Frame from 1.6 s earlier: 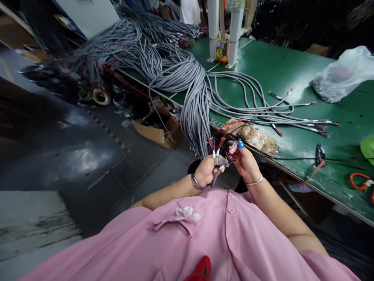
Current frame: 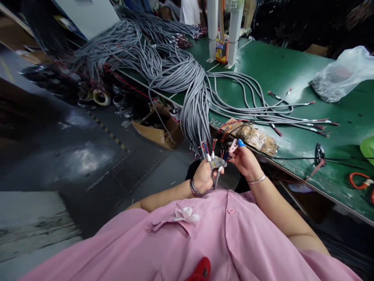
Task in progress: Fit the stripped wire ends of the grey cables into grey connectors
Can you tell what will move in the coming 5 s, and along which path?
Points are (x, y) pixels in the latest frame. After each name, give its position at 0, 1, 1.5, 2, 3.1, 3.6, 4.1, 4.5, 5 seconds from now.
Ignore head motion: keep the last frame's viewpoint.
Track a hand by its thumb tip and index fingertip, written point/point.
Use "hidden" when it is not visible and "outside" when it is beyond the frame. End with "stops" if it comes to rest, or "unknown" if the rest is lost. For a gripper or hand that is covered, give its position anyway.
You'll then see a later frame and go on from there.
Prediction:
left hand: (222, 161)/(223, 165) (224, 159)/(223, 163) (222, 163)/(221, 167) (226, 171)/(224, 174) (225, 167)/(222, 170) (221, 164)/(219, 168) (218, 164)/(217, 167) (219, 163)/(219, 167) (218, 162)/(219, 165)
right hand: (242, 140)/(233, 147) (241, 139)/(234, 145) (231, 162)/(228, 161) (225, 166)/(223, 167) (222, 162)/(224, 164) (224, 162)/(225, 164) (229, 159)/(227, 164) (225, 162)/(225, 164) (224, 165)/(225, 168)

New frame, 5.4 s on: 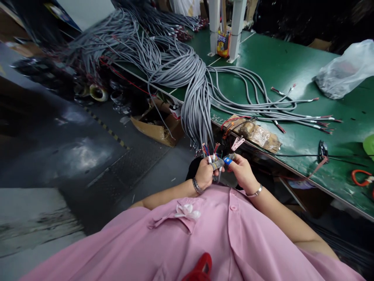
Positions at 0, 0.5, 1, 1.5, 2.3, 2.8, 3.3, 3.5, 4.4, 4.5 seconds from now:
bunch of grey cables with stripped coloured wire ends: (213, 158) (211, 157) (218, 155) (221, 152) (222, 161) (216, 157) (218, 153) (217, 153) stops
left hand: (223, 160)/(220, 165) (219, 160)/(219, 164) (228, 160)/(227, 163) (231, 156)/(230, 161) (233, 168)/(227, 172) (227, 160)/(224, 164) (229, 155)/(227, 160) (227, 155)/(226, 159) (226, 157)/(225, 160) (226, 158)/(225, 161)
right hand: (225, 160)/(227, 162) (228, 160)/(228, 162) (246, 140)/(236, 145) (245, 137)/(238, 143) (233, 162)/(233, 164) (242, 153)/(236, 157) (244, 139)/(237, 144) (244, 139)/(238, 144) (248, 138)/(237, 144) (248, 140)/(235, 147)

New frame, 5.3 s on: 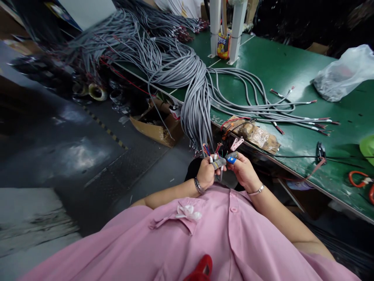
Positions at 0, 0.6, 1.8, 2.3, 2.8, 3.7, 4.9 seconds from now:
left hand: (224, 160)/(222, 163) (225, 161)/(221, 166) (228, 157)/(224, 161) (230, 154)/(225, 159) (228, 159)/(224, 163) (229, 155)/(225, 159) (230, 169)/(225, 172)
right hand: (229, 159)/(229, 161) (227, 158)/(227, 159) (245, 140)/(236, 146) (242, 138)/(238, 144) (248, 138)/(236, 145) (242, 140)/(238, 145) (229, 162)/(229, 164)

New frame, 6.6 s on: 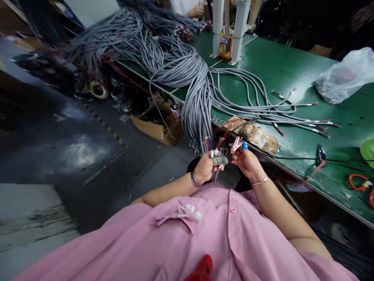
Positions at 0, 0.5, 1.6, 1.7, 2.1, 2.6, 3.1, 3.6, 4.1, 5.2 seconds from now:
right hand: (244, 144)/(235, 149) (243, 138)/(237, 145) (242, 141)/(237, 146) (244, 140)/(236, 146) (243, 138)/(237, 144) (251, 140)/(236, 146) (232, 159)/(230, 158) (230, 161)/(228, 160) (230, 160)/(229, 160) (230, 160)/(231, 155)

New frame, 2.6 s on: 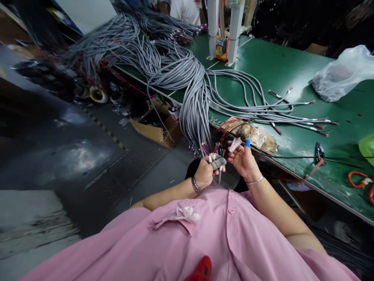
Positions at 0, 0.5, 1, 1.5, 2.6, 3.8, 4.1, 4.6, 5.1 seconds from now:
left hand: (225, 160)/(221, 165) (223, 159)/(221, 164) (225, 164)/(220, 167) (222, 160)/(221, 164) (226, 164)/(222, 167) (227, 155)/(226, 160) (226, 155)/(226, 159) (228, 155)/(225, 160) (223, 154)/(223, 159)
right hand: (248, 140)/(234, 147) (230, 160)/(228, 159) (228, 162)/(226, 161) (228, 161)/(227, 161) (228, 161)/(229, 155) (243, 143)/(235, 150) (243, 142)/(237, 148) (244, 140)/(234, 146) (241, 141)/(234, 146)

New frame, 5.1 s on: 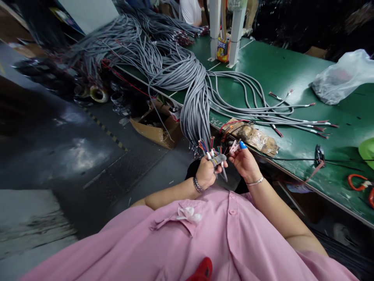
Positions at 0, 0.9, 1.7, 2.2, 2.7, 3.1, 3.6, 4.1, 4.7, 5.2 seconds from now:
bunch of grey cables with stripped coloured wire ends: (213, 155) (215, 157) (215, 155) (214, 159) (209, 160) (199, 162) (187, 177) (217, 175) (217, 175) (217, 172)
left hand: (223, 156)/(223, 160) (226, 159)/(223, 162) (225, 154)/(224, 159) (224, 160)/(223, 163) (218, 160)/(222, 161) (206, 163)/(210, 163) (192, 173)/(194, 172) (229, 182)/(227, 177) (230, 179)/(225, 182) (228, 175)/(226, 178)
right hand: (242, 142)/(235, 147) (246, 143)/(234, 148) (240, 141)/(235, 146) (244, 148)/(234, 152) (225, 178)/(223, 178) (224, 185)/(222, 182) (229, 188)/(228, 184) (231, 193)/(230, 190) (230, 177)/(231, 165) (230, 172)/(231, 166)

